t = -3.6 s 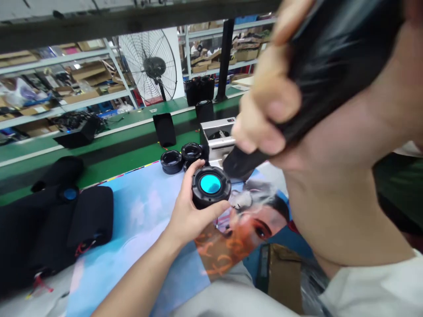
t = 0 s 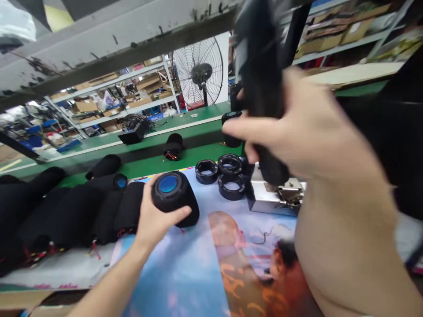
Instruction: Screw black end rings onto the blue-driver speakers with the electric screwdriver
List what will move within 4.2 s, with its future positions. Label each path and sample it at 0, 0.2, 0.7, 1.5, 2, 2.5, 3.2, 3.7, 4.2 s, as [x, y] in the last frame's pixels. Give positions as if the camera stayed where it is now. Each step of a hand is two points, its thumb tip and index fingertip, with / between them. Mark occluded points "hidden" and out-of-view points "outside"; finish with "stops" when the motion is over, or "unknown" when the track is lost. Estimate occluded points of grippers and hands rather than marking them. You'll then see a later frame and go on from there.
black electric screwdriver: hidden [214, 150] [217, 164] [207, 175] [196, 186] [204, 187] [200, 198] [202, 199] [196, 192]
black speaker with blue driver: [176, 197] [177, 214] [158, 225] [149, 223] [150, 224] [156, 223] [148, 223] [134, 228] [156, 219]
left hand: [190, 203]/[161, 175] [200, 225]/[171, 188] [198, 244]/[181, 191] [192, 236]/[182, 192] [190, 233]/[180, 196] [194, 244]/[180, 183] [192, 249]/[180, 180] [191, 260]/[180, 185] [193, 239]/[177, 187]

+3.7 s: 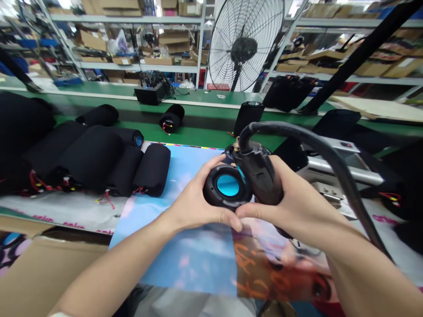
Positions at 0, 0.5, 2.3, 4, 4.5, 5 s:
black electric screwdriver: [263, 179] [254, 170] outside hidden hidden hidden
black speaker with blue driver: [227, 188] [226, 186] [303, 204] stops
black end ring: [227, 185] [227, 182] [305, 200] stops
left hand: [253, 235]/[227, 159] [249, 216]/[221, 160] [336, 237]/[301, 178] [330, 235]/[302, 177] [332, 235]/[303, 178] [330, 236]/[304, 180]
right hand: [233, 207]/[239, 174] [239, 201]/[231, 170] unknown

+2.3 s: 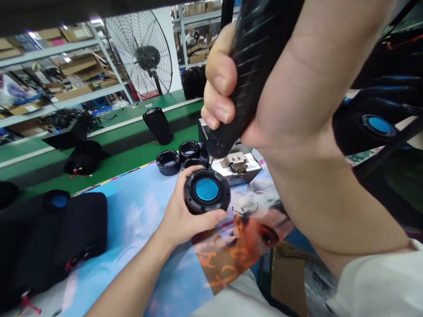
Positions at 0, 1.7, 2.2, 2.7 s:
black electric screwdriver: [254, 66] hidden [292, 85] [258, 92]

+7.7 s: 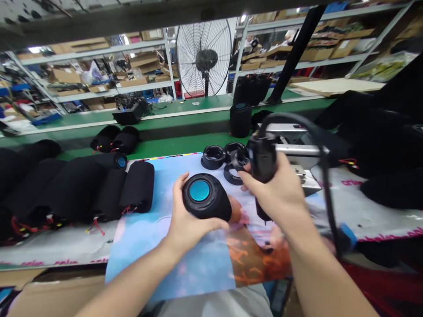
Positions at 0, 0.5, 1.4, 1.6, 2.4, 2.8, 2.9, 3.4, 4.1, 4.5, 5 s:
black electric screwdriver: [264, 169] [288, 178] [303, 199] [268, 209] [271, 190] [273, 195] [276, 190] outside outside outside [393, 85]
black speaker with blue driver: [207, 199] [226, 217] [236, 203] [233, 201] [238, 201] [239, 203] [238, 202] [262, 193] [270, 191] stops
black end ring: [239, 161] [249, 167] [249, 185] [235, 197] [239, 196] [240, 199] [239, 199] [262, 189] [271, 188] stops
left hand: [231, 227]/[191, 175] [238, 267]/[220, 171] [256, 238]/[239, 176] [260, 246]/[231, 164] [264, 237]/[229, 165] [269, 254]/[234, 171] [272, 249]/[236, 173] [287, 220]/[256, 171] [300, 221]/[265, 171] [295, 219]/[266, 171] [301, 221]/[267, 172]
right hand: [238, 172]/[248, 165] [250, 178]/[260, 175] [258, 207]/[266, 190] [253, 219]/[257, 200] [246, 213]/[245, 187] [248, 222]/[248, 196] [251, 220]/[251, 191] outside/[399, 100] unknown

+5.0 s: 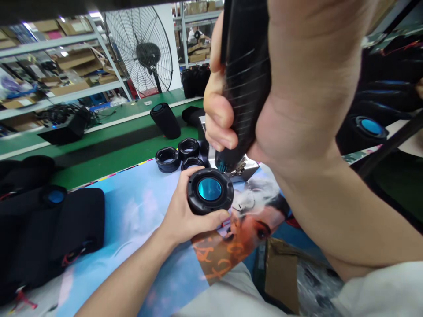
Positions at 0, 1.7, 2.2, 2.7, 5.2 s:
left hand: [235, 216]/[206, 171] [229, 205]/[204, 168] [229, 206]/[207, 169] [228, 209]/[202, 166] [235, 220]/[209, 163]

